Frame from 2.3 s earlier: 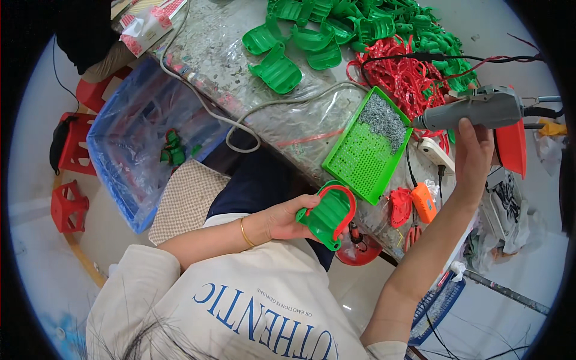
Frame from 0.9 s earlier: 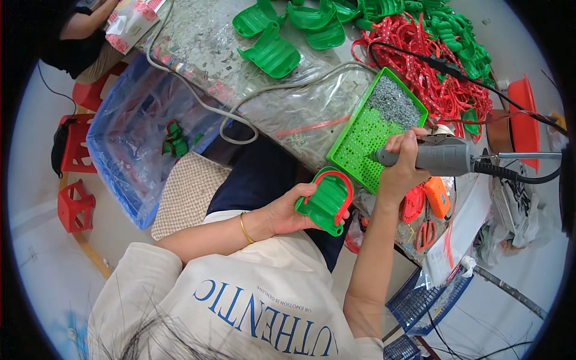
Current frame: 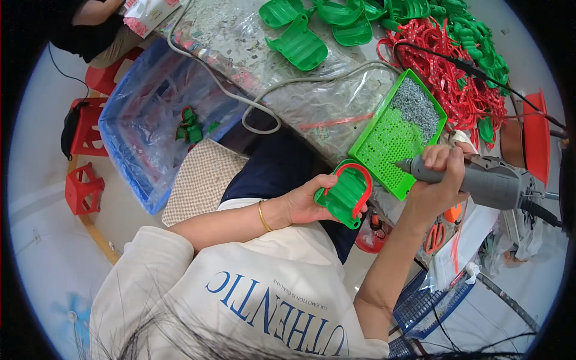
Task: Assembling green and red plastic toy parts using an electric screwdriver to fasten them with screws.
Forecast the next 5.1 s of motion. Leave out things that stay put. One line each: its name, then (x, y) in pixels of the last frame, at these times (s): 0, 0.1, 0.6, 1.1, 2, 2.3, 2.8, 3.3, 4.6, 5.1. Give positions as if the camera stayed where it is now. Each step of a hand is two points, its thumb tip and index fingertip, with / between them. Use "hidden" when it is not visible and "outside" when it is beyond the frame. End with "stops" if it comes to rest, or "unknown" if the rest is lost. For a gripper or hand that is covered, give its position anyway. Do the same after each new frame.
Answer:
grey electric screwdriver: (470, 178) (466, 186) (448, 185) (442, 206) (438, 169) (436, 169) (442, 224) (432, 227) (449, 186) (442, 179)
left hand: (337, 174)/(364, 187) (337, 174)/(364, 187) (336, 176)/(363, 186) (337, 180)/(365, 188) (334, 170)/(361, 185) (333, 170)/(360, 184) (332, 168)/(359, 179) (330, 170)/(358, 180) (329, 170)/(359, 188) (328, 164)/(358, 183)
right hand: (454, 150)/(457, 142) (452, 156)/(454, 146) (427, 155)/(432, 147) (429, 172)/(432, 168) (416, 141)/(421, 137) (418, 141)/(422, 137) (431, 198)/(433, 182) (417, 200)/(419, 189) (432, 155)/(437, 150) (424, 152)/(430, 149)

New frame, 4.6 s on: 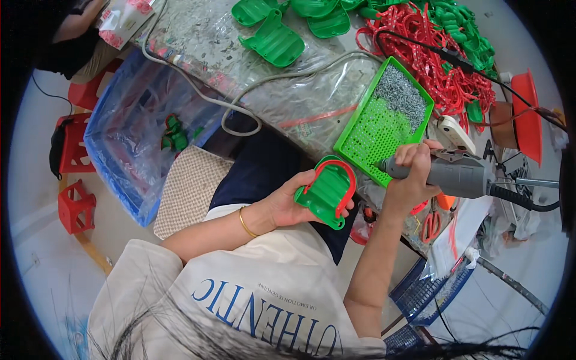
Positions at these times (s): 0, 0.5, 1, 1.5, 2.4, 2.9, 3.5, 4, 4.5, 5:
grey electric screwdriver: (441, 174) (432, 167) (442, 190) (396, 190) (388, 203) (513, 185) (520, 93) stops
green plastic toy shell: (326, 193) (325, 189) (329, 189) (326, 193) (325, 196) (169, 148) hidden hidden hidden hidden
red curved teeth strip: (348, 169) (346, 166) (348, 162) (340, 159) (345, 159) (174, 135) hidden hidden hidden hidden
green plastic toy shell: (275, 42) (275, 42) (275, 42) (275, 42) (275, 42) (275, 42) (282, 49) (268, 37) (292, 178) (348, 173)
left hand: (314, 168)/(348, 183) (313, 161)/(346, 178) (317, 158)/(352, 176) (316, 159)/(346, 170) (318, 159)/(342, 166) (158, 135)/(175, 134) (273, 45)/(300, 31) (266, 22)/(275, 18) (290, 160)/(298, 156) (339, 162)/(339, 161)
right hand: (421, 143)/(426, 138) (412, 140)/(417, 137) (431, 161)/(433, 143) (375, 159)/(377, 142) (387, 185)/(385, 155) (506, 162)/(504, 142) (477, 142)/(478, 134) (440, 97)/(444, 95) (481, 155)/(477, 146) (384, 201)/(392, 198)

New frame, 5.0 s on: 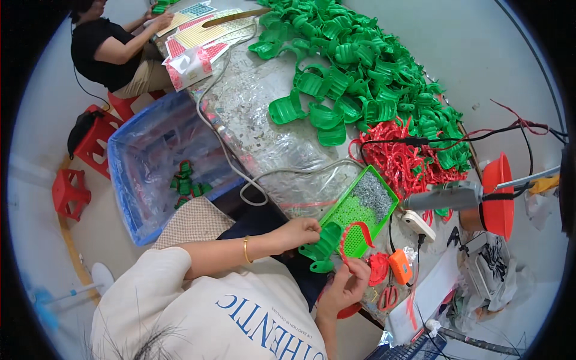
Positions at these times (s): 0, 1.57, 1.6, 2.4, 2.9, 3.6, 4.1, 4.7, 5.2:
green plastic toy shell: (322, 247) (321, 244) (322, 245) (323, 245) (322, 245) (320, 243) (320, 245) (315, 250) (307, 255)
red curved teeth strip: (356, 225) (330, 226) (331, 228) (334, 231) (337, 234) (336, 241) (336, 242) (330, 237) (327, 237)
left hand: (318, 237)/(318, 237) (317, 235)/(325, 228) (318, 236)/(325, 229) (320, 234)/(328, 227) (317, 242)/(329, 224) (311, 244)/(327, 222) (313, 251)/(328, 225) (316, 261)/(329, 227) (303, 243)/(321, 242)
right hand: (343, 265)/(349, 263) (338, 248)/(344, 241) (342, 247)/(348, 240) (342, 252)/(346, 247) (345, 251)/(347, 247) (341, 245)/(341, 242) (339, 247)/(340, 244) (335, 248)/(336, 247) (326, 257)/(335, 244)

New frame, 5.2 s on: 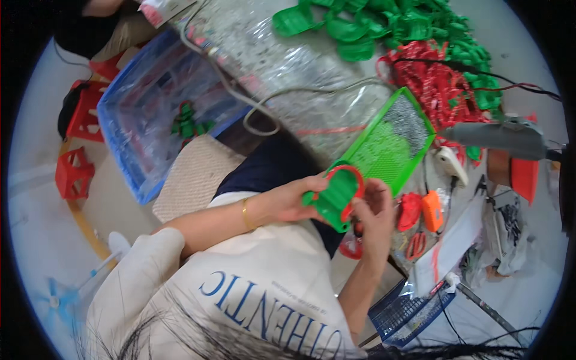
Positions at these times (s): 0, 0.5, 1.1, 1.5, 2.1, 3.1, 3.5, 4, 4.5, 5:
grey electric screwdriver: (495, 137) (505, 162) (481, 228) (438, 211) (432, 207) (418, 201) (409, 199) (401, 220) (434, 222) (431, 198)
green plastic toy shell: (333, 197) (336, 203) (331, 210) (328, 203) (326, 200) (328, 204) (327, 205) (326, 212) (321, 204) (324, 199)
red curved teeth strip: (356, 174) (361, 183) (354, 192) (351, 188) (348, 185) (349, 185) (348, 186) (347, 193) (344, 187) (347, 184)
left hand: (328, 182)/(349, 179) (331, 183)/(356, 199) (326, 191)/(348, 204) (322, 186)/(346, 201) (318, 182)/(343, 199) (323, 183)/(346, 198) (323, 184)/(345, 199) (319, 201)/(343, 196) (316, 185)/(341, 199) (316, 179)/(342, 194)
right hand: (356, 198)/(367, 182) (491, 165)/(500, 144) (459, 196)/(467, 183) (415, 185)/(422, 179) (411, 184)/(418, 179) (401, 175)/(411, 162) (397, 176)/(407, 164) (400, 194)/(410, 187) (426, 198)/(437, 180) (410, 174)/(418, 167)

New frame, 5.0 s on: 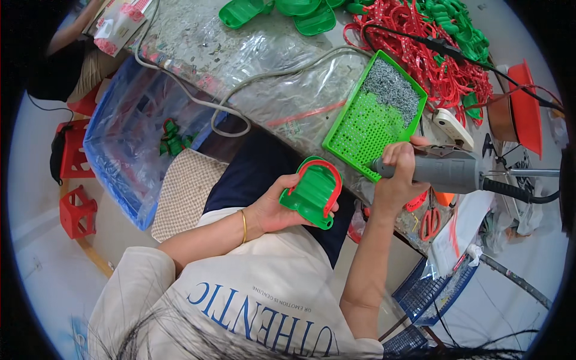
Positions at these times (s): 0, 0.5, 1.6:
grey electric screwdriver: (433, 169) (431, 173) (418, 212)
right hand: (403, 145)/(411, 135) (400, 149)/(407, 140) (380, 190)/(390, 167)

